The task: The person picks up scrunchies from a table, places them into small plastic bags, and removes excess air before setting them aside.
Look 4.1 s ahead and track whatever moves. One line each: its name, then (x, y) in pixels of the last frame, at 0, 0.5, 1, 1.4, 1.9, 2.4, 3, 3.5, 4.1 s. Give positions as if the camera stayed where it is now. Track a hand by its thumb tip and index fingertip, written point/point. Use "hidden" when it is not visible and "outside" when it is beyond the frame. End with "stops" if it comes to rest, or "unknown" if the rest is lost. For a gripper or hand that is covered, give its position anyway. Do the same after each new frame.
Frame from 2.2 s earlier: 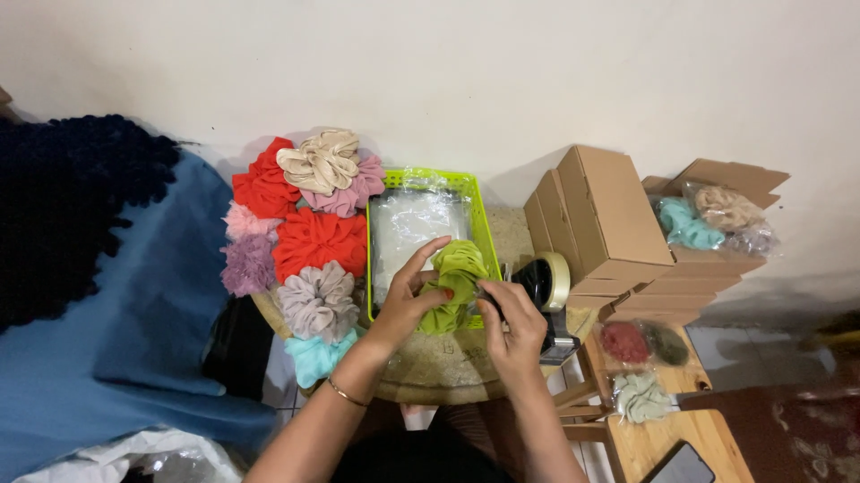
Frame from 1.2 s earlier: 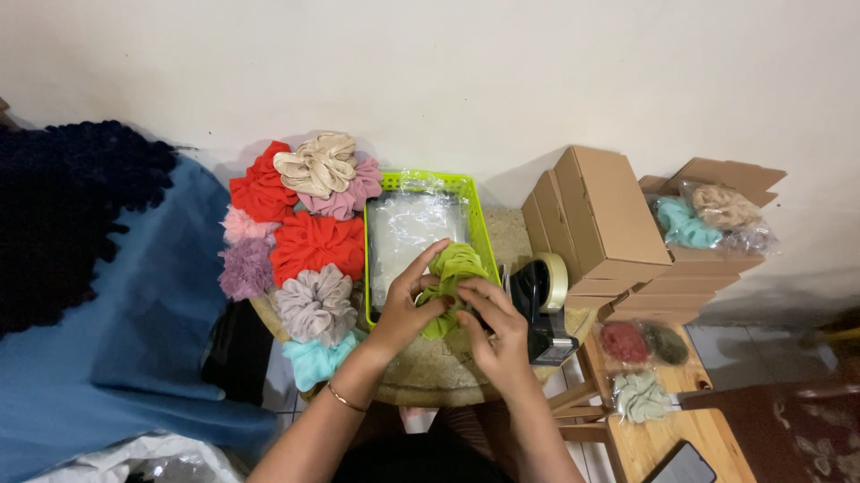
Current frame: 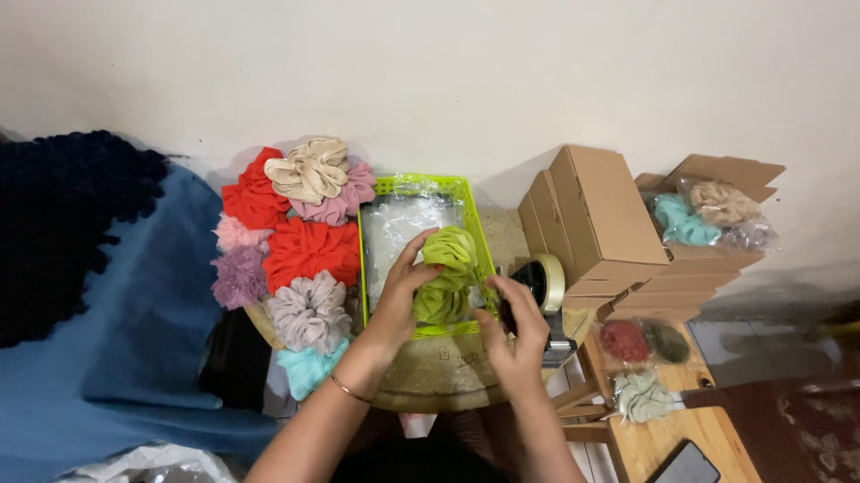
black thread snips: (501, 309) (488, 302) hidden hidden hidden (469, 313) (488, 318) stops
left hand: (436, 265)/(434, 229) (448, 282)/(443, 232) (450, 291)/(447, 236) (452, 290)/(449, 235) (449, 295)/(448, 237) (452, 297)/(454, 236) (454, 285)/(450, 238) (452, 295)/(452, 241) (456, 281)/(452, 236)
right hand: (481, 304)/(490, 278) (479, 294)/(475, 270) (474, 294)/(468, 276) (481, 288)/(466, 276) (484, 290)/(470, 281) (445, 311)/(457, 284) (478, 318)/(473, 297) (477, 312)/(472, 294) (466, 305)/(459, 287)

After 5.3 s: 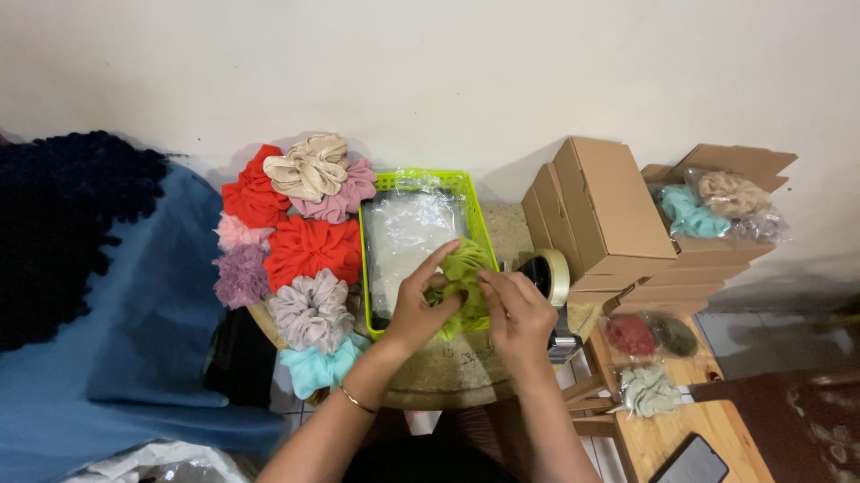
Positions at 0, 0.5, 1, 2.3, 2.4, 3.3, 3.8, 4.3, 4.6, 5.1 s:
black thread snips: hidden (480, 305) (471, 319) (504, 307) (497, 304) (508, 308) (499, 305) (501, 307) (490, 302) (486, 299)
left hand: (466, 294)/(460, 239) (463, 295)/(460, 240) (455, 277)/(443, 232) (460, 292)/(458, 242) (460, 292)/(459, 242) (456, 295)/(453, 239) (459, 272)/(450, 232) (466, 283)/(448, 229) stops
right hand: (487, 281)/(480, 271) (472, 298)/(469, 285) (455, 316)/(453, 299) (490, 305)/(487, 283) (486, 299)/(479, 279) (486, 299)/(501, 273) (492, 287)/(483, 284) (482, 295)/(483, 278) (476, 296)/(473, 272) (475, 296)/(470, 283)

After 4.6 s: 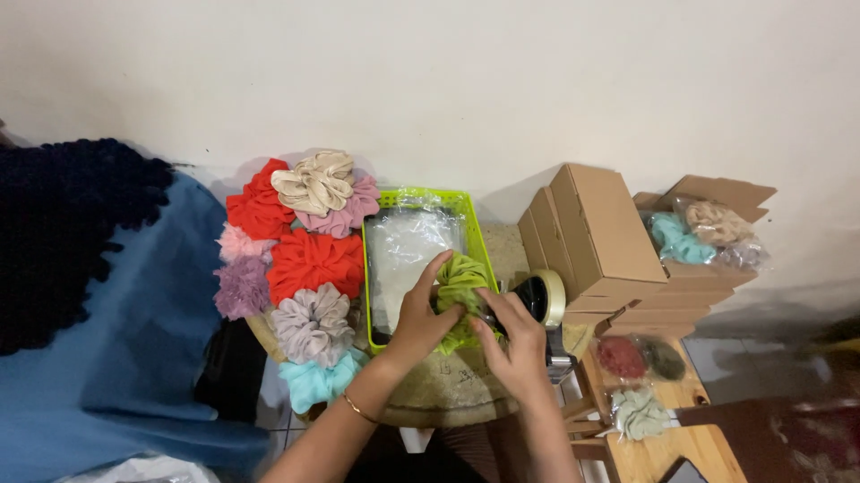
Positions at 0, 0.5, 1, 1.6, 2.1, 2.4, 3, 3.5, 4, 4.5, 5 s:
left hand: (462, 307)/(450, 247) (465, 303)/(450, 248) (468, 307)/(450, 247) (462, 295)/(454, 245) (461, 308)/(452, 245) (463, 317)/(456, 251) (470, 302)/(452, 247) (469, 309)/(458, 250) (472, 314)/(468, 254) (461, 295)/(451, 249) (461, 299)/(452, 249)
right hand: (478, 313)/(475, 290) (477, 313)/(472, 300) (467, 318)/(465, 298) (472, 321)/(468, 299) (494, 311)/(489, 292) (476, 314)/(474, 294) (480, 316)/(474, 306) (482, 310)/(485, 284) (485, 305)/(480, 289) (465, 322)/(468, 300) (497, 320)/(496, 301)

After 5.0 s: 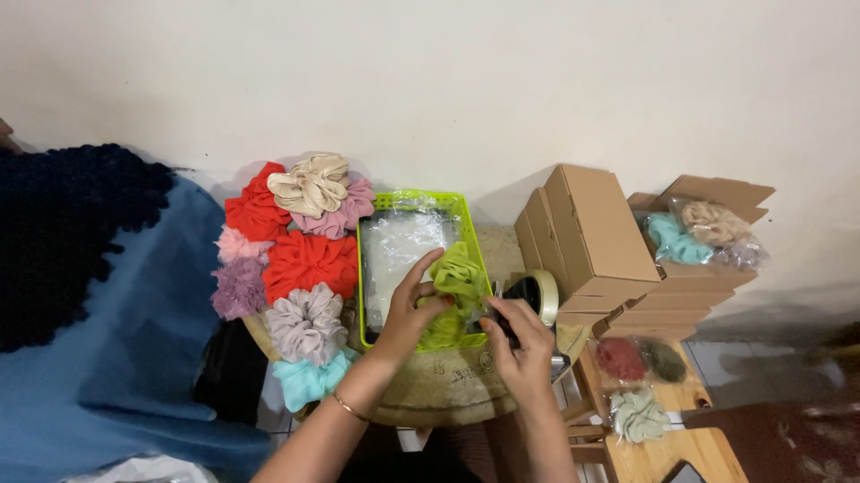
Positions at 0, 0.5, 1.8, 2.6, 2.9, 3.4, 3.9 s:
black thread snips: (494, 319) (487, 316) (482, 319) (473, 321) (468, 329) (478, 315) (481, 313)
left hand: (452, 299)/(443, 249) (453, 306)/(449, 253) (455, 313)/(449, 252) (452, 320)/(451, 257) (448, 307)/(445, 251) (454, 301)/(442, 247) (455, 314)/(450, 255)
right hand: (486, 318)/(485, 299) (476, 312)/(471, 294) (473, 318)/(470, 301) (465, 320)/(459, 302) (459, 325)/(453, 307) (473, 313)/(466, 300) (469, 306)/(466, 287)

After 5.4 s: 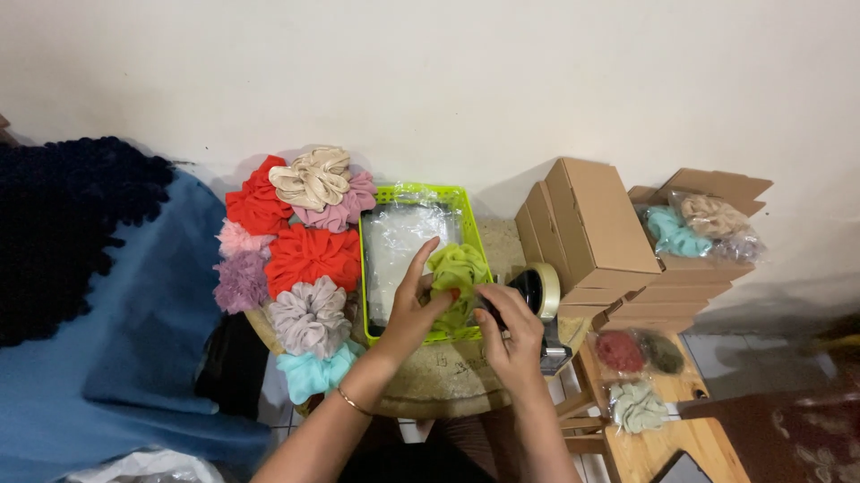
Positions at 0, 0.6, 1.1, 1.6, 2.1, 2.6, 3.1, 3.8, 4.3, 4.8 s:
lime green scrunchie: (458, 287) (458, 287) (458, 290) (458, 287) (460, 283) (456, 282) (455, 282) (447, 276) stops
black thread snips: (489, 310) (485, 306) (474, 305) (480, 326) (488, 310) (486, 306) (477, 297) (490, 289) (475, 310) (495, 287)
left hand: (459, 291)/(437, 237) (454, 293)/(441, 236) (446, 304)/(444, 242) (449, 289)/(440, 239) (458, 305)/(448, 237) (461, 283)/(440, 232) (451, 277)/(454, 259) (436, 271)/(434, 271) (439, 287)/(452, 258) (442, 290)/(446, 289)
right hand: (482, 305)/(476, 287) (471, 296)/(466, 280) (464, 302)/(460, 284) (471, 326)/(464, 305) (475, 301)/(466, 285) (472, 296)/(465, 279) (468, 292)/(464, 273) (482, 280)/(475, 263) (459, 302)/(447, 283) (484, 278)/(480, 258)

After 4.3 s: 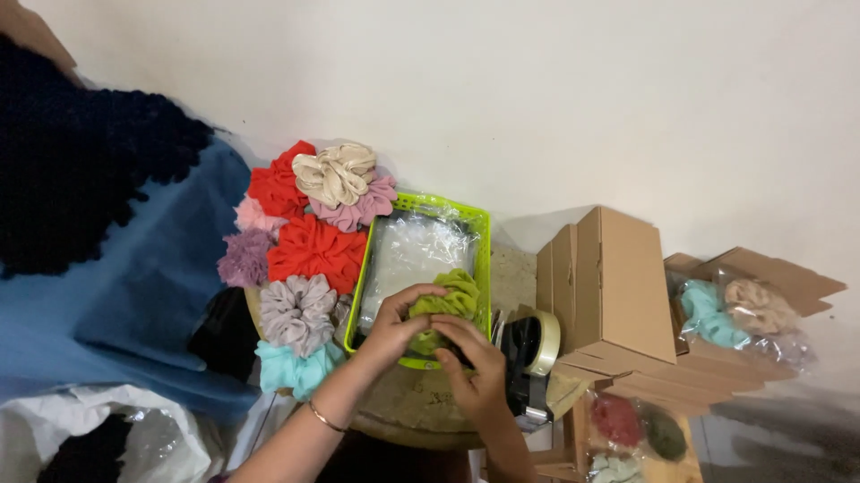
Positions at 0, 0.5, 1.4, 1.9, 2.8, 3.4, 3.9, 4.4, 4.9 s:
lime green scrunchie: (443, 309) (444, 312) (408, 283) (372, 260) (524, 399) (520, 394) (625, 355) (513, 278) (500, 300)
black thread snips: (460, 353) (488, 333) (455, 379) (437, 404) (446, 399) stops
clear plastic bag: hidden hidden hidden (423, 276) (424, 279) (423, 269) (420, 289) (419, 310) (419, 313)
left hand: (429, 320)/(449, 293) (431, 323)/(435, 325) (397, 261)/(408, 257) (347, 259)/(353, 240) (435, 243)/(445, 219) (440, 214)/(438, 223) (439, 264)/(436, 267) (450, 288)/(446, 291) (468, 295)/(464, 294)
right hand: (439, 347)/(432, 323) (474, 327)/(476, 303) (509, 329)/(515, 298) (426, 404)/(434, 381) (539, 419)/(565, 385) (537, 414)/(561, 379) (615, 382)/(647, 344) (530, 292)/(545, 250) (502, 312)/(502, 277)

